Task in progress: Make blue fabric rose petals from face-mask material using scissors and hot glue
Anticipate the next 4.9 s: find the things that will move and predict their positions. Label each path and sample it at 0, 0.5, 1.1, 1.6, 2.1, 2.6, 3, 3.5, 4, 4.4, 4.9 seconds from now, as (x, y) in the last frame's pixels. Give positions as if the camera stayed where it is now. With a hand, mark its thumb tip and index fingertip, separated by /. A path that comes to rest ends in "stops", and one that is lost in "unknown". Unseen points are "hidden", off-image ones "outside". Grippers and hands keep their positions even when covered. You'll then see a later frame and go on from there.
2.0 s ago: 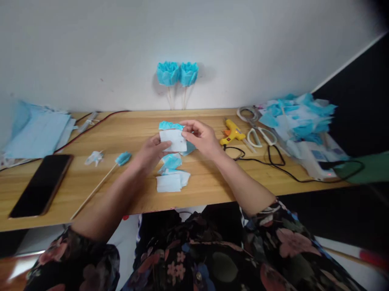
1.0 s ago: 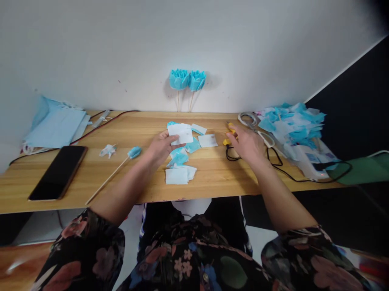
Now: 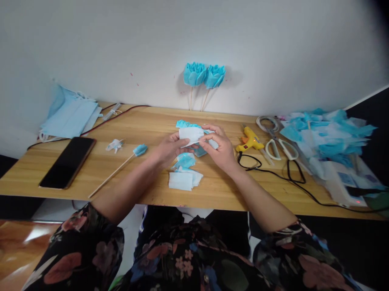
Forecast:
blue and white piece of mask fabric: (191, 136) (190, 136) (191, 139) (193, 137) (194, 134) (194, 133) (194, 134) (194, 133) (188, 127) (192, 133) (191, 135)
left hand: (193, 140)/(196, 136) (193, 140)/(194, 137) (193, 140)/(194, 136) (193, 144)/(194, 130) (192, 136)/(192, 125) (194, 138)/(190, 146) (193, 138)/(190, 146) (195, 139)/(190, 147) (191, 133)/(185, 140) (194, 136)/(191, 142) (195, 138)/(190, 146)
right hand: (200, 142)/(199, 143) (200, 143)/(201, 144) (199, 144)/(201, 133) (200, 143)/(200, 127) (196, 147)/(195, 131) (197, 146)/(196, 131) (196, 146)/(195, 132) (197, 145)/(195, 131) (252, 127)/(250, 122) (212, 147)/(208, 129) (196, 146)/(195, 147)

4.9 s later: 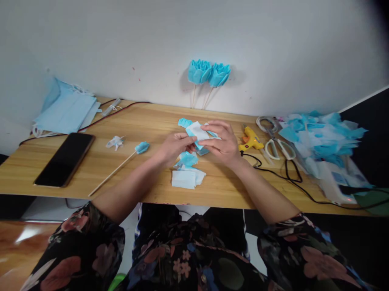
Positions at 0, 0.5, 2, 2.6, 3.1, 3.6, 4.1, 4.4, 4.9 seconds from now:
blue and white piece of mask fabric: (196, 133) (196, 135) (198, 134) (204, 134) (203, 135) (201, 146) stops
right hand: (200, 145)/(198, 146) (204, 138)/(204, 142) (207, 136)/(200, 127) (203, 141)/(202, 126) (203, 140)/(200, 129) (207, 142)/(204, 142) (209, 141)/(204, 145) (209, 142)/(203, 145) (209, 139)/(203, 132)

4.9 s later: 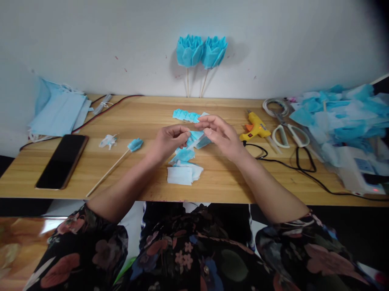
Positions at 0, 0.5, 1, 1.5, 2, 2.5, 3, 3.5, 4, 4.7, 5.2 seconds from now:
blue and white piece of mask fabric: (195, 137) (198, 136) (198, 138) (200, 136) (189, 125) (188, 122) (188, 122) (190, 124) (191, 128) (192, 130) (192, 131)
yellow hot glue gun: (257, 126) (257, 126) (257, 126) (257, 126) (257, 126) (245, 122) (293, 85) (273, 99) (242, 114) (232, 119) (235, 119)
left hand: (193, 134)/(190, 139) (194, 134)/(192, 140) (196, 134)/(192, 138) (196, 136)/(192, 141) (187, 125)/(183, 134) (186, 122)/(182, 131) (186, 123)/(182, 132) (187, 124)/(183, 133) (189, 126)/(184, 136) stops
right hand: (202, 131)/(197, 123) (196, 138)/(193, 123) (195, 141)/(191, 124) (196, 140)/(192, 122) (254, 120)/(254, 117) (244, 130)/(255, 117) (275, 115)/(279, 105) (252, 115)/(247, 107) (240, 122)/(221, 121) (231, 126)/(214, 125) (230, 125)/(215, 124)

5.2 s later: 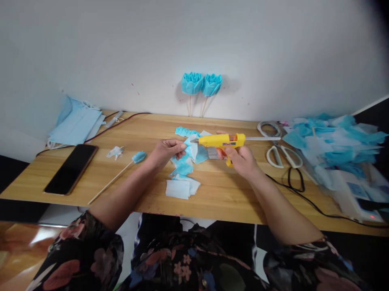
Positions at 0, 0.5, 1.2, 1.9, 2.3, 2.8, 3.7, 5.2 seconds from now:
blue and white piece of mask fabric: (191, 148) (192, 149) (185, 138) (186, 140) (185, 138) (182, 137) (188, 142) (187, 140)
yellow hot glue gun: (224, 142) (225, 142) (225, 144) (222, 144) (222, 145) (219, 148) (226, 141) (228, 142)
left hand: (189, 145)/(184, 153) (190, 148)/(184, 154) (183, 138)/(179, 146) (185, 140)/(180, 147) (183, 137)/(179, 145) (181, 136)/(177, 145) (186, 141)/(181, 149) (184, 140)/(180, 147)
right hand: (224, 145)/(212, 143) (223, 146)/(216, 152) (227, 147)/(211, 146) (221, 149)/(213, 156) (220, 149)/(219, 161) (217, 154)/(214, 161) (226, 145)/(219, 153) (225, 145)/(220, 150)

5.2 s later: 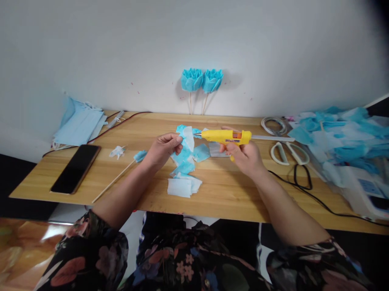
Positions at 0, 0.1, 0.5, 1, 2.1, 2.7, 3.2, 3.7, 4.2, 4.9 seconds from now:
yellow hot glue gun: (229, 139) (230, 137) (227, 140) (226, 141) (254, 128) (242, 132) stops
right hand: (226, 142)/(222, 148) (229, 141)/(220, 145) (226, 143)/(219, 151) (224, 144)/(222, 156) (252, 122)/(250, 131) (252, 134)/(253, 136) (266, 143)/(266, 141) (260, 141)/(248, 136) (250, 145)/(240, 144) (207, 132)/(199, 132)

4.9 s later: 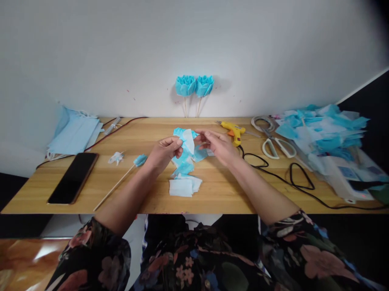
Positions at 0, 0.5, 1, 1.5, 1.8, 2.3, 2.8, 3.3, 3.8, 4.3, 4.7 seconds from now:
blue and white piece of mask fabric: (187, 141) (189, 142) (190, 143) (192, 145) (192, 145) (193, 147) (195, 148) (195, 150) (195, 150) (192, 146) (186, 139)
left hand: (184, 140)/(180, 149) (188, 142)/(183, 150) (189, 143)/(184, 151) (189, 146)/(186, 150) (190, 147)/(187, 151) (193, 150)/(188, 152) (194, 151)/(189, 154) (191, 146)/(189, 154) (192, 148)/(189, 154) (192, 148)/(188, 152) (184, 142)/(181, 147)
right hand: (204, 133)/(196, 133) (205, 137)/(198, 132) (198, 147)/(194, 128) (196, 150)/(192, 129) (195, 150)/(192, 130) (193, 151)/(191, 132) (194, 152)/(190, 133) (195, 152)/(191, 134) (195, 152)/(190, 134) (195, 149)/(190, 135) (195, 147)/(189, 141)

